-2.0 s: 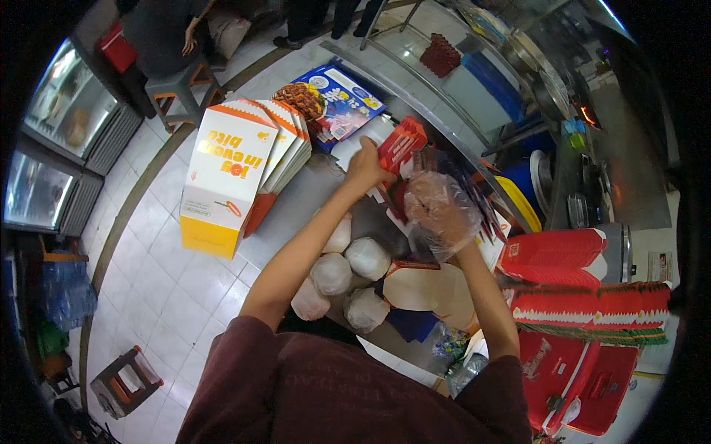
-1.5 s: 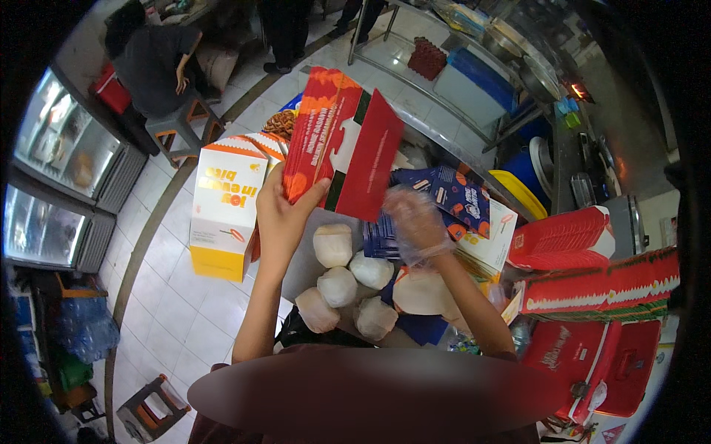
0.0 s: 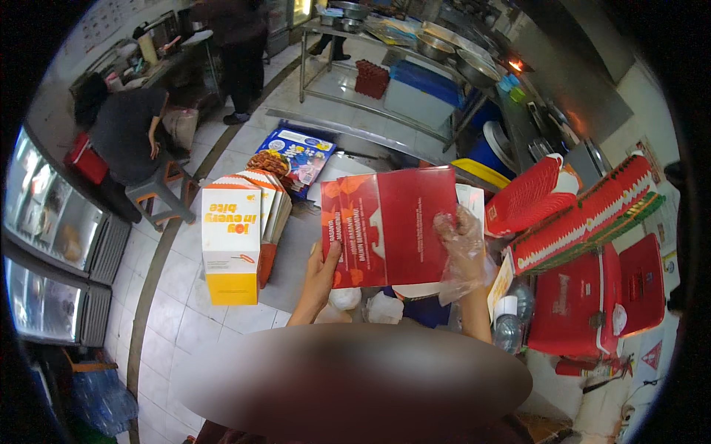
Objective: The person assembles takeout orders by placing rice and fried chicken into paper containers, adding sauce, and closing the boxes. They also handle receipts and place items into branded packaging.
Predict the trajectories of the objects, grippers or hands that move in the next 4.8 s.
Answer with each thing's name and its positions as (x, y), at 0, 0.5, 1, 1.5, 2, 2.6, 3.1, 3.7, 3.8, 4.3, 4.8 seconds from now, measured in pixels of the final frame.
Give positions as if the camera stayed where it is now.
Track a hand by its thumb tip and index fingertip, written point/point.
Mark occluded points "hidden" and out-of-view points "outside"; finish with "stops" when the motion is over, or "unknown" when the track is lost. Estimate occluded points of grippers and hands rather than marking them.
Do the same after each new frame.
bundle of flat red boxes: (361, 228) (357, 186) (367, 188) (367, 188) (367, 188) hidden hidden hidden hidden hidden hidden
red takeout box: (394, 226) (509, 285) (532, 364) (531, 396) (548, 385) (554, 381) (559, 378) (567, 371) (569, 375) (575, 394) (542, 430)
red takeout box: (389, 226) (508, 285) (531, 363) (529, 399) (547, 388) (554, 384) (559, 380) (567, 373) (569, 378) (577, 384) (545, 429)
wrapped white rice portion: hidden hidden hidden hidden hidden hidden hidden hidden (603, 335) (606, 407) (534, 439)
wrapped white rice portion: hidden hidden hidden hidden hidden (588, 317) (592, 318) (595, 333) (601, 330) (610, 390) outside
left hand: (334, 243)/(339, 234) (340, 185)/(324, 184) (516, 359)/(517, 354) (525, 394)/(523, 389) (542, 387)/(544, 390) (551, 383)/(549, 382) (556, 383)/(553, 382) (564, 376)/(566, 370) (565, 377)/(570, 371) (575, 385)/(578, 382) (542, 425)/(548, 426)
right hand: (436, 220)/(434, 206) (539, 304)/(538, 298) (549, 379)/(545, 375) (603, 395)/(600, 390) (611, 303)/(611, 302) (586, 327)/(581, 320) (595, 324)/(589, 317) (599, 335)/(593, 331) (606, 333)/(601, 327) (605, 384)/(607, 378) outside

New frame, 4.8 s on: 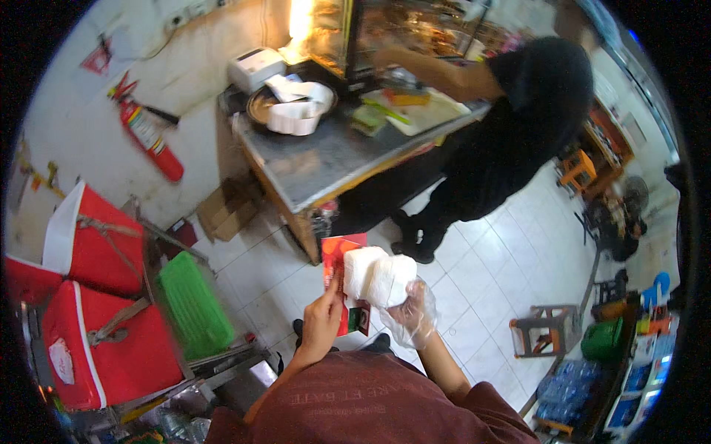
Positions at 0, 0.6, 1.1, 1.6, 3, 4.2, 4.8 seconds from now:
red takeout box: (349, 286) (498, 323) (537, 285) (546, 265) (538, 170) (537, 213) (531, 226)
red takeout box: (342, 277) (531, 286) (566, 248) (574, 228) (617, 177) (621, 244) (618, 269)
wrapped white rice portion: (364, 273) (512, 318) (542, 289) (556, 272) hidden hidden hidden
wrapped white rice portion: (391, 281) (529, 327) hidden hidden (587, 199) (597, 218) (593, 247)
left hand: (340, 299)/(335, 273) (511, 307)/(526, 288) (552, 262)/(565, 248) (571, 236)/(573, 230) (609, 183)/(608, 178) (613, 251)/(609, 249) (609, 272)/(607, 270)
right hand: (406, 283)/(386, 266) (522, 337)/(526, 318) (549, 299)/(541, 289) (560, 267)/(555, 269) (588, 195)/(576, 182) (595, 227)/(585, 224) (594, 236)/(584, 238)

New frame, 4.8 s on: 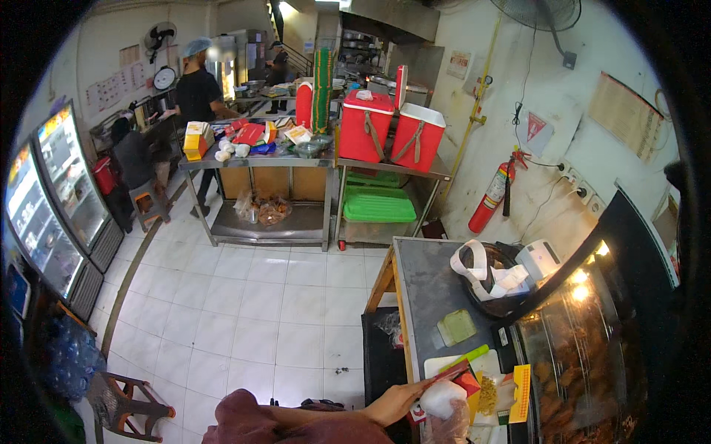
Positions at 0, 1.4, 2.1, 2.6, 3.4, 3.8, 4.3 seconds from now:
red takeout box: (448, 391) outside stops
red takeout box: (439, 379) (468, 434) (451, 405) (476, 414) stops
wrapped white rice portion: (442, 398) (468, 443) (446, 402) (480, 419) hidden hidden hidden
sliding glass warmer door: (585, 348) (585, 348) (585, 348) (585, 348) (585, 348) (594, 354) (597, 409)
yellow box of noodles: (498, 396) (498, 396) (498, 396) (498, 396) (510, 394) stops
left hand: (422, 394)/(433, 379) (455, 414)/(467, 408) (481, 391)/(489, 399) (495, 394)/(500, 393) (512, 400)/(509, 396) (583, 323)/(564, 308) (583, 357)/(578, 336)
right hand: (451, 408)/(448, 399) (451, 440)/(465, 441) (436, 403)/(444, 408) (472, 443)/(474, 440) outside outside outside

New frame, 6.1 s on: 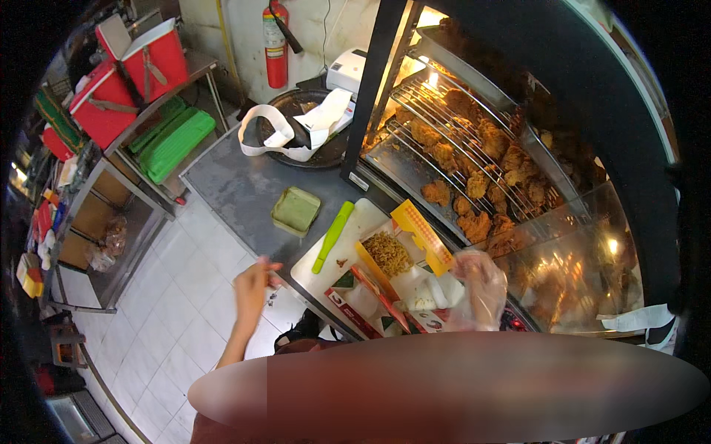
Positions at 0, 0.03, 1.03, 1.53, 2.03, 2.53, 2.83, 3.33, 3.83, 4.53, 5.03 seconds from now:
red takeout box: (367, 305) (367, 305) (372, 299) (370, 294) (370, 293) (375, 287) (375, 287) (375, 287) hidden hidden hidden
fried chicken piece: hidden hidden (434, 268) (380, 305) (367, 306) (376, 306) (376, 306) (376, 306) hidden hidden hidden
fried chicken piece: hidden hidden hidden hidden hidden hidden hidden (450, 124) (315, 163) (279, 129) (279, 129)
long curled receipt strip: (283, 131) (283, 131) (283, 131) (283, 131) (283, 131) (283, 131) (283, 131) (283, 131) (306, 57) (286, 72) (286, 72)
dark stone pestle: hidden hidden hidden hidden hidden hidden hidden hidden hidden (307, 127) (306, 102)
left hand: (263, 260)/(277, 268) (254, 267)/(266, 274) (358, 308)/(367, 292) (355, 307)/(363, 286) (348, 294)/(348, 273) (342, 280)/(338, 264) (285, 270)/(286, 260) (259, 176)/(260, 164) (309, 35)/(300, 34) (209, 129)/(210, 120) (170, 207)/(171, 201)
right hand: (469, 265)/(465, 264) (464, 252)/(461, 250) (440, 288)/(456, 261) (392, 319)/(385, 304) (373, 315)/(380, 303) (398, 307)/(399, 289) (485, 152)/(491, 143) (458, 122)/(470, 105) (334, 148)/(334, 150) (304, 143)/(301, 120) (295, 109)/(313, 87)

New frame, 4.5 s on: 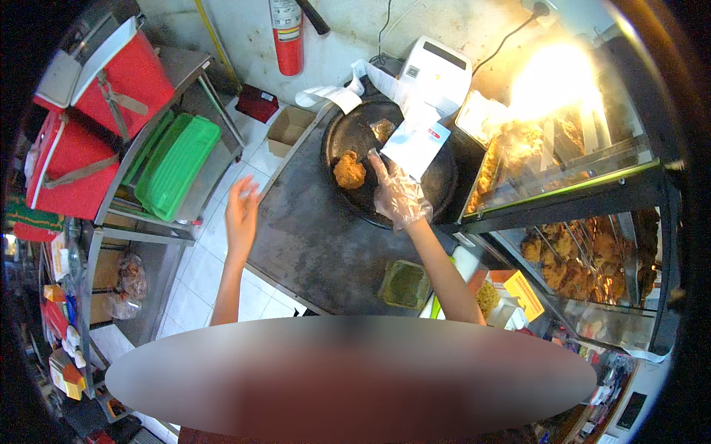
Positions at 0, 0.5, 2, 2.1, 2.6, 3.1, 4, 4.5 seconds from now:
dark stone pestle: (389, 166) (395, 142) (370, 141) (363, 151) (368, 151) (369, 148) (355, 160) (373, 162)
left hand: (255, 193)/(250, 177) (223, 291)/(221, 283) (267, 355)/(270, 359) (266, 356)/(270, 359) (266, 347)/(268, 350) (259, 338)/(258, 339) (254, 350)/(253, 350) (250, 343)/(250, 343)
right hand: (387, 188)/(378, 157) (381, 153)/(402, 119) (353, 153)/(365, 121) (355, 157)/(368, 126) (361, 156)/(366, 129) (357, 158)/(368, 130) (352, 154)/(370, 126) (359, 169)/(381, 149)

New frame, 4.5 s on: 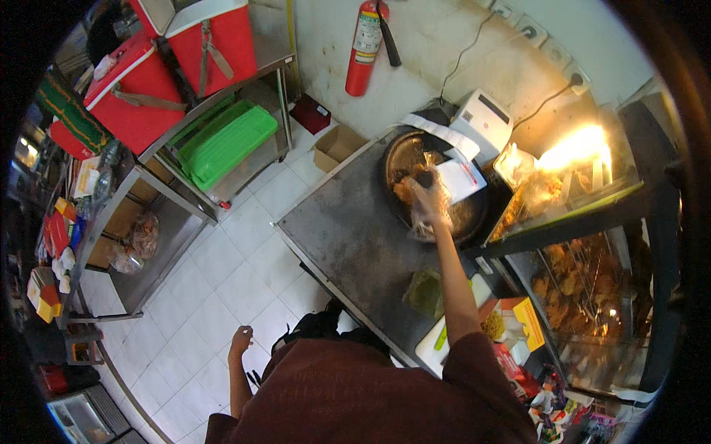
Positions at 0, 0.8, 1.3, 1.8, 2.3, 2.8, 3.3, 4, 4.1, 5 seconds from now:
red takeout box: (520, 366) (520, 366) (520, 366) (520, 366) (507, 374) (495, 372) (486, 364) (509, 366) (515, 365) (530, 380)
red takeout box: hidden (482, 367) (482, 367) (482, 367) (482, 367) (482, 367) (460, 348) (485, 364) (491, 369) (499, 378)
wrapped white rice portion: hidden (468, 360) (468, 360) (468, 360) (468, 360) (468, 360) (468, 360) (479, 375) (485, 379) (499, 383)
fried chicken piece: hidden (478, 380) (478, 380) (478, 380) (478, 380) (478, 380) (478, 380) (496, 382) (499, 386) (508, 389)
fried chicken piece: (403, 190) (406, 176) (430, 242) (476, 419) (507, 372) (491, 372) (488, 376) hidden hidden hidden
dark stone pestle: (424, 180) (459, 212) (459, 212) (459, 212) hidden hidden hidden hidden hidden hidden
printed order receipt: hidden hidden hidden hidden (639, 389) (639, 389) (640, 388) (500, 385) (504, 377) (533, 392)
left hand: (251, 329)/(249, 329) (254, 306)/(252, 305) (272, 294)/(268, 292) (440, 401)/(439, 399) (488, 388)/(500, 378) (476, 392)/(486, 388) (441, 346)/(432, 332) (460, 365)/(455, 355) (467, 369)/(464, 358) (502, 349)/(496, 348)
right hand: (411, 183)/(430, 172) (403, 174)/(413, 171) (457, 244)/(435, 222) (493, 425)/(494, 402) (523, 376)/(516, 366) (497, 381)/(501, 378) (625, 389)/(627, 389) (495, 386)/(500, 379) (503, 382)/(506, 378) (534, 404)/(537, 400)

